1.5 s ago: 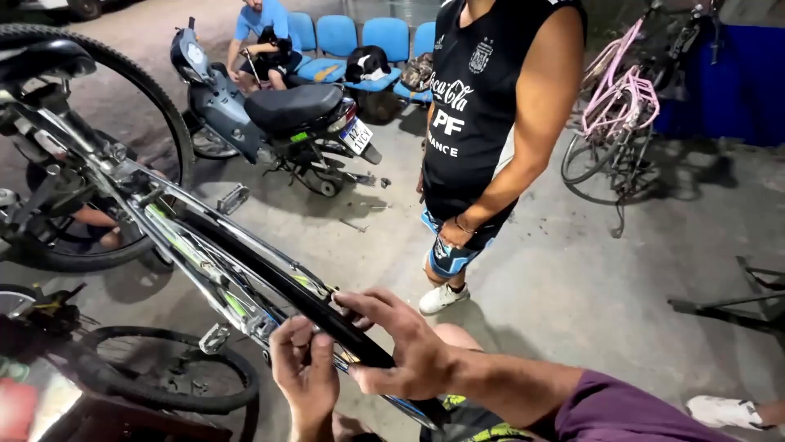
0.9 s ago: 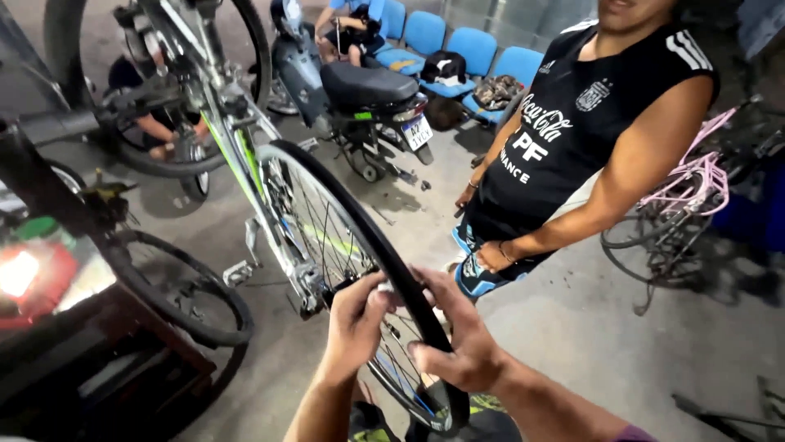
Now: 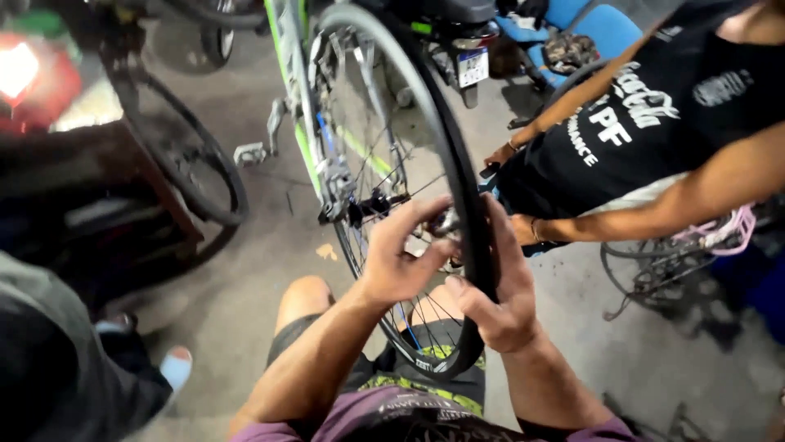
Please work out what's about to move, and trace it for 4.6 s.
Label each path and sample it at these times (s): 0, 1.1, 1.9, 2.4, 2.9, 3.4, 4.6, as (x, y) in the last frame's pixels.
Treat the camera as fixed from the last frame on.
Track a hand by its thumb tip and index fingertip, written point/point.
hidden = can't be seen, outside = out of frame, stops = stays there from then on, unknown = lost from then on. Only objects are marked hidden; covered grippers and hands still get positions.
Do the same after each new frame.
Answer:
black spoked bicycle wheel: (402, 196) (385, 205) (393, 200) (376, 199) (360, 193) (381, 192) (386, 187)
round silver spoke wrench: (445, 222) (443, 227) (443, 180) (441, 204) (455, 202) (461, 205) (453, 205)
left hand: (463, 244)/(451, 199) (453, 253)/(445, 206) (452, 204)/(447, 155) (440, 220)/(449, 180) (465, 225)/(443, 181) (468, 230)/(446, 175) (447, 219)/(451, 193)
right hand: (454, 279)/(487, 201) (470, 285)/(470, 241) (487, 314)/(498, 250) (468, 267)/(494, 187) (448, 263)/(465, 184) (478, 263)/(493, 190) (486, 273)/(516, 194)

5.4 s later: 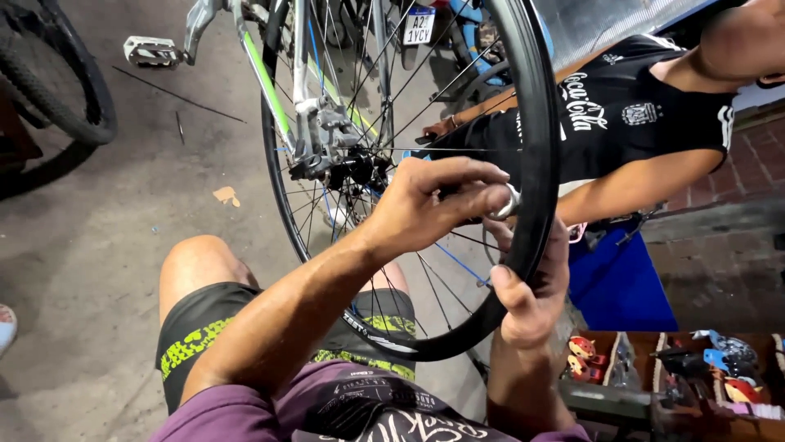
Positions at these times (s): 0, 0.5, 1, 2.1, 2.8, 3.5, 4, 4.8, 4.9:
black spoked bicycle wheel: (399, 153) (400, 161) (392, 149) (397, 162) (406, 164) (409, 166) (407, 166) (400, 158) (397, 157)
round silver spoke wrench: (504, 201) (499, 214) (474, 180) (498, 196) (497, 204) (499, 203) (483, 247) (503, 171) (500, 175)
left hand: (505, 200)/(510, 180) (499, 210)/(503, 202) (487, 213)/(473, 189) (499, 227)/(498, 169) (495, 224)/(498, 189) (494, 203)/(496, 167) (491, 269)/(492, 227) (499, 194)/(515, 152) (492, 193)/(509, 159)
right hand: (493, 270)/(536, 208) (483, 287)/(526, 211) (504, 234)/(516, 156) (493, 262)/(525, 186) (489, 263)/(529, 200) (489, 267)/(534, 201) (518, 235)/(531, 142) (516, 253)/(533, 157) (506, 257)/(545, 165)

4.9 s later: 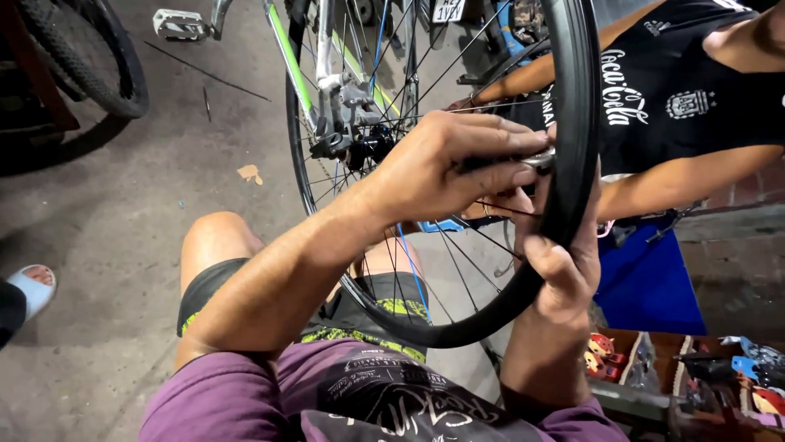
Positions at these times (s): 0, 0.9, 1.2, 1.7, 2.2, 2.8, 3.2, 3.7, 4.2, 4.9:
round silver spoke wrench: (537, 157) (530, 164) (537, 165) (541, 164) (522, 155) (532, 159) (530, 160) (534, 160) (532, 157) (526, 141)
left hand: (527, 177)/(548, 140) (519, 182)/(536, 146) (532, 187)/(543, 158) (541, 181)/(543, 167) (534, 188)/(523, 139) (527, 196)/(537, 122) (517, 145)/(509, 182) (529, 132)/(493, 168) (531, 135)/(536, 123) (529, 168)/(532, 108)
right hand: (535, 245)/(587, 149) (532, 247)/(581, 161) (529, 250)/(577, 169) (515, 253)/(571, 174) (550, 226)/(546, 144) (538, 227)/(569, 142) (531, 241)/(553, 146) (537, 234)/(591, 147) (538, 223)/(586, 151) (556, 226)/(551, 136)

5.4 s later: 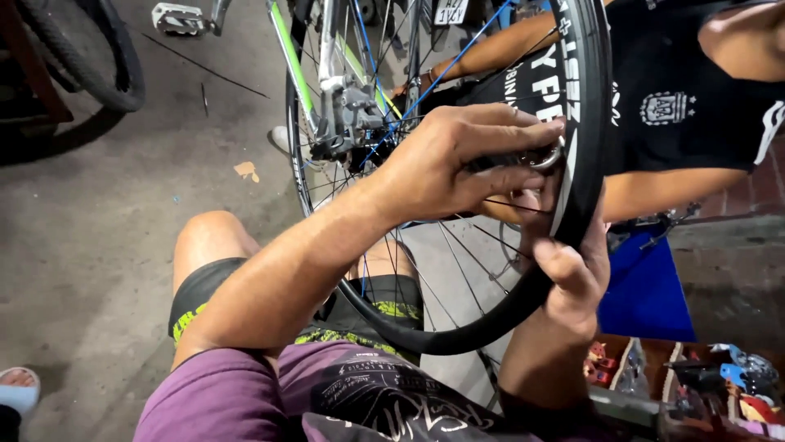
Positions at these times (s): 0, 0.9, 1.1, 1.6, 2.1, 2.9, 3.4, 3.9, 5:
black spoked bicycle wheel: (433, 141) (438, 137) (439, 137) (439, 140) (432, 137) (433, 140) (435, 138) (449, 141) (457, 141)
round silver spoke wrench: (543, 156) (540, 167) (542, 162) (539, 171) (508, 136) (550, 176) (541, 187) (544, 188) (547, 195)
left hand: (537, 180)/(560, 126) (535, 194)/(548, 143) (528, 144)/(532, 134) (547, 142)/(537, 173) (526, 173)/(510, 135) (543, 184)/(562, 154) (529, 207)/(554, 159) (535, 211)/(549, 168) (544, 197)/(561, 175)
right hand: (547, 247)/(577, 160) (527, 245)/(579, 156) (525, 249)/(585, 153) (524, 254)/(579, 168) (519, 283)/(549, 187) (539, 253)/(582, 170) (532, 255)/(572, 190) (521, 249)/(592, 171) (515, 263)/(582, 183)

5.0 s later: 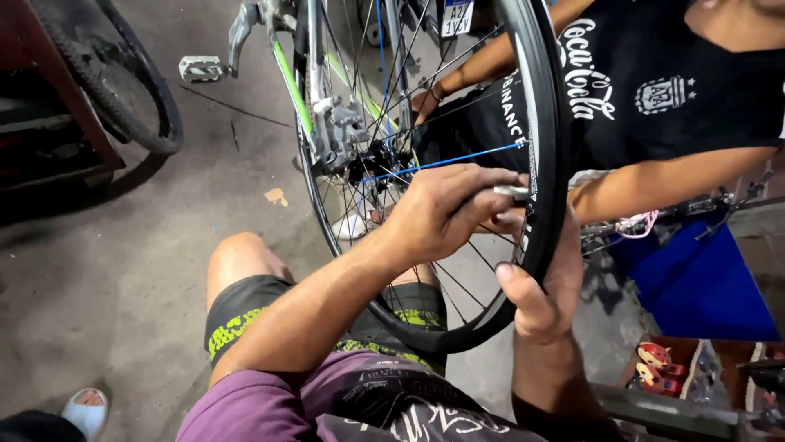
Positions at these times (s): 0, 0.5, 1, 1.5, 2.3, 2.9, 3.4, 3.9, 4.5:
black spoked bicycle wheel: (422, 155) (413, 157) (413, 156) (408, 157) (452, 154) (463, 136) (454, 148) (411, 145) (402, 149)
round silver spoke wrench: (513, 194) (499, 195) (466, 223) (504, 169) (490, 182) (471, 200) (485, 222) (473, 154) (490, 165)
left hand: (509, 197)/(524, 174) (507, 194)/(517, 173) (482, 247)/(488, 197) (504, 199)/(515, 142) (498, 168)/(502, 164) (476, 192)/(477, 172) (489, 247)/(497, 206) (485, 187)/(471, 128) (493, 196)/(501, 138)
right hand: (492, 263)/(545, 179) (499, 261)/(550, 192) (505, 240)/(524, 149) (518, 263)/(525, 189) (501, 252)/(548, 169) (487, 265)/(524, 193) (508, 236)/(542, 143) (506, 230)/(497, 147) (505, 249)/(517, 158)

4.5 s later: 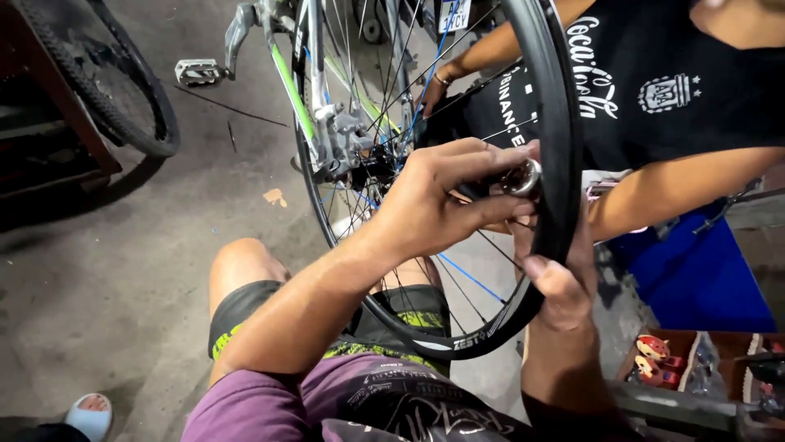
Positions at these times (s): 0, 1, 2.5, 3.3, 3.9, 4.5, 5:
black spoked bicycle wheel: (427, 157) (450, 159) (433, 154) (422, 160) (426, 163) stops
round silver spoke wrench: (521, 177) (509, 187) (521, 163) (517, 174) (523, 178) (527, 175) (497, 175)
left hand: (523, 208)/(533, 149) (504, 191)/(513, 157) (530, 188)/(528, 136) (512, 184)/(521, 141) (509, 187)/(520, 155) (522, 155)/(533, 169) (510, 204)/(497, 182)
right hand: (533, 261)/(545, 168) (512, 265)/(560, 176) (522, 238)/(529, 176) (522, 255)/(579, 155) (527, 263)/(568, 165) (515, 271)/(562, 182) (507, 283)/(535, 185)

